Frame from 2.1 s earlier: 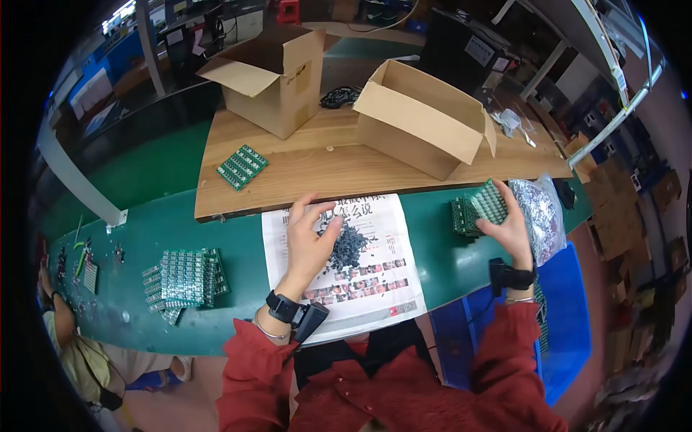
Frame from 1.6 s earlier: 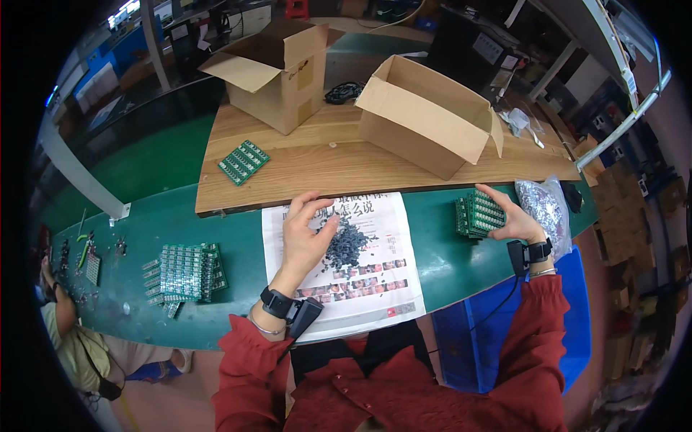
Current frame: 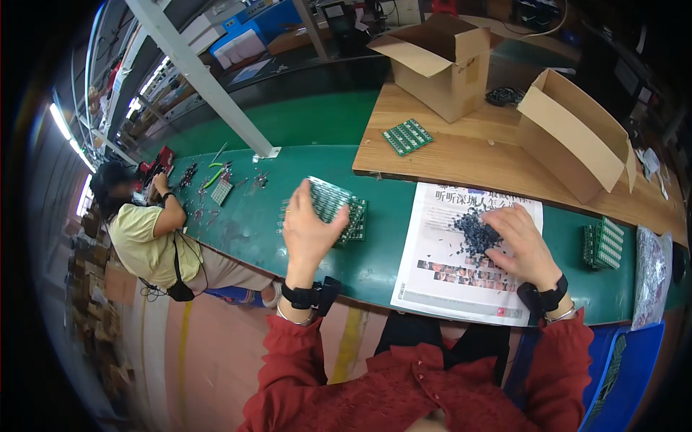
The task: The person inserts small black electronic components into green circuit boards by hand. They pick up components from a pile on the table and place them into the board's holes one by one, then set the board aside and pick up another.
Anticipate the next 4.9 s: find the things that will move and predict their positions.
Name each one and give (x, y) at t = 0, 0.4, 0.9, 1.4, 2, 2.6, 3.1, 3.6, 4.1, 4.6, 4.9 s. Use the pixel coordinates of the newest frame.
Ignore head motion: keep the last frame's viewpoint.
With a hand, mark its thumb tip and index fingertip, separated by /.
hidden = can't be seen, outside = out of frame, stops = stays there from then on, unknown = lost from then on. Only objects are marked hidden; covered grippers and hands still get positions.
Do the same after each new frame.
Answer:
green circuit board: (325, 202) (445, 194) (500, 207) (489, 213) (492, 213) (492, 211) (483, 211) (487, 204) (488, 205) (509, 204) (511, 205)
left hand: (337, 208)/(303, 180) (452, 218)/(430, 163) (484, 207)/(478, 184) (470, 187)/(464, 196) (472, 191)/(467, 194) (475, 199)/(466, 205) (457, 196)/(452, 197) (454, 189)/(447, 194) (456, 198)/(452, 199) (480, 209)/(474, 210) (486, 213)/(479, 215)
right hand: (494, 253)/(487, 218) (489, 244)/(495, 178) (519, 200)/(492, 177) (505, 200)/(480, 183) (510, 196)/(487, 183) (504, 198)/(488, 181) (488, 191)/(473, 178) (493, 184)/(473, 172) (496, 186)/(479, 172) (531, 192)/(507, 176) (537, 189)/(508, 175)

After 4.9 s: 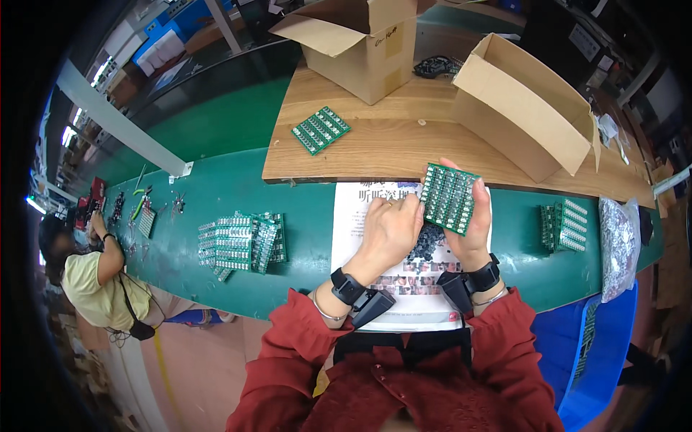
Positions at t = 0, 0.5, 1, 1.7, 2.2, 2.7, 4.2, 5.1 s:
green circuit board: (449, 199) (440, 199) (447, 201) (428, 212) (427, 216) (426, 219) (422, 208) (424, 207)
left hand: (421, 207)/(412, 210) (426, 211)/(417, 215) (423, 213)/(414, 220) (416, 202)/(409, 204) (411, 197)/(404, 199) (408, 194)/(403, 198) (416, 204)/(410, 205) (419, 207)/(414, 207)
right hand: (481, 176)/(443, 161) (466, 182)/(436, 163) (477, 180)/(441, 163) (443, 195)/(421, 174) (440, 201)/(414, 181) (442, 204)/(410, 184) (430, 197)/(417, 176) (440, 193)/(423, 173)

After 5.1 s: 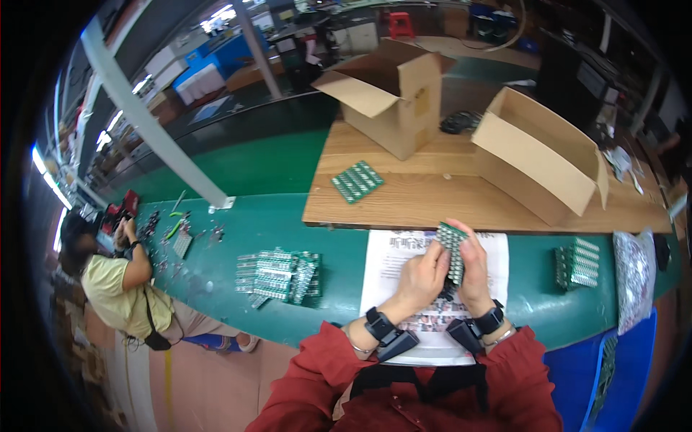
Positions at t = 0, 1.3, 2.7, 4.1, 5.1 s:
green circuit board: (451, 253) (465, 245) (450, 256) (448, 257) (437, 258)
left hand: (446, 253)/(442, 253) (453, 259)/(450, 260) (446, 252)/(445, 253) (437, 248)/(439, 252) (404, 248)/(430, 217)
right hand: (465, 240)/(450, 223) (490, 227)/(465, 214) (456, 246)/(444, 226) (461, 245)/(444, 227) (424, 267)/(454, 215)

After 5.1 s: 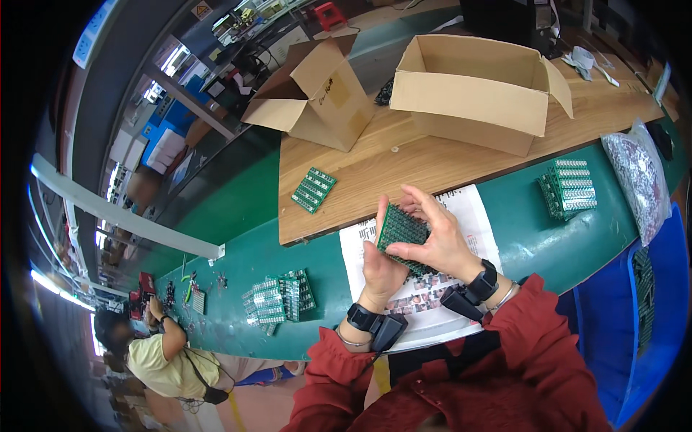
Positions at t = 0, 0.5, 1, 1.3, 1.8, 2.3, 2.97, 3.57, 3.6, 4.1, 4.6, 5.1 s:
green circuit board: (403, 238) (410, 241) (409, 245) (394, 240) (395, 241) (393, 242) (386, 238) (377, 234) (376, 234) (374, 235) (379, 236) (384, 238)
left hand: (360, 242)/(387, 198) (387, 239)/(407, 204) (390, 247)/(407, 205) (355, 235)/(390, 201) (363, 233)/(394, 203) (351, 229)/(394, 204) (343, 227)/(386, 201) (327, 227)/(376, 197) (329, 227)/(376, 196) (328, 226)/(371, 197) (334, 231)/(374, 199) (345, 236)/(374, 200)
right hand: (392, 251)/(404, 189) (418, 209)/(416, 190) (420, 211)/(410, 193) (419, 215)/(412, 192) (419, 214)/(406, 195) (415, 224)/(399, 205) (415, 225)/(398, 197) (411, 226)/(401, 195) (410, 227)/(398, 197) (411, 229)/(399, 202) (408, 232)/(389, 209) (411, 233)/(394, 207)

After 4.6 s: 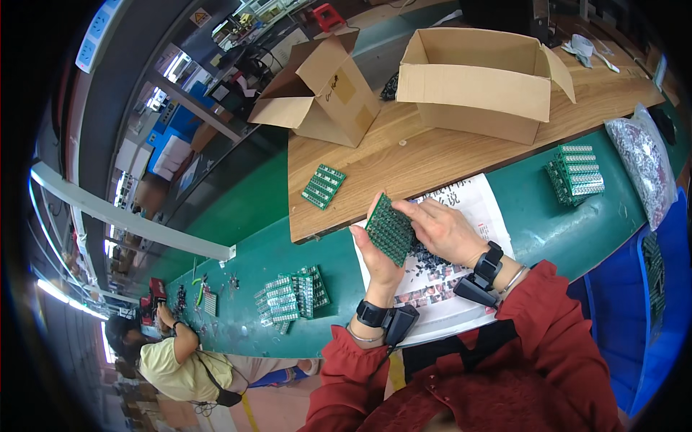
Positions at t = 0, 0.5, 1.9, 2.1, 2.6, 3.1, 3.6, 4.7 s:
green circuit board: (389, 229) (394, 231) (402, 233) (404, 235) (397, 233) (411, 238) stops
left hand: (344, 226)/(382, 193) (355, 230)/(383, 194) (361, 227)/(396, 196) (375, 237)/(397, 196) (361, 230)/(391, 196) (391, 239)/(398, 200) (400, 241)/(405, 198) (396, 238)/(409, 201)
right hand: (418, 225)/(398, 201) (421, 225)/(403, 200) (419, 215)/(408, 185) (420, 216)/(410, 187) (422, 213)/(409, 190) (423, 216)/(407, 195) (423, 207)/(415, 178) (425, 211)/(413, 190)

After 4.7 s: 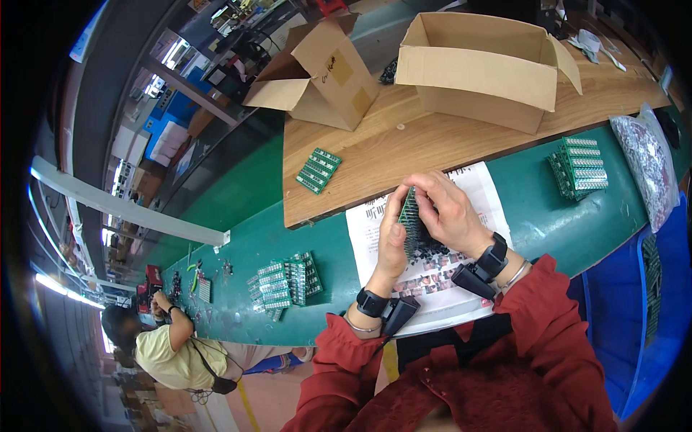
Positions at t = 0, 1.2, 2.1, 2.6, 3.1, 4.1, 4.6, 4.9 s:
green circuit board: (410, 221) (402, 222) (391, 216) (393, 217) (385, 214) (385, 214) (377, 212) (377, 212)
left hand: (392, 225)/(407, 186) (382, 221)/(396, 182) (350, 208)/(387, 175) (361, 215)/(394, 178) (342, 209)/(387, 176) (343, 212)/(379, 174) (325, 207)/(374, 175) (328, 207)/(378, 177)
right hand: (423, 198)/(411, 176) (418, 204)/(407, 177) (414, 206)/(401, 178) (415, 205)/(402, 178) (412, 210)/(401, 179) (413, 212)/(402, 185) (411, 214)/(400, 187) (407, 216)/(394, 193)

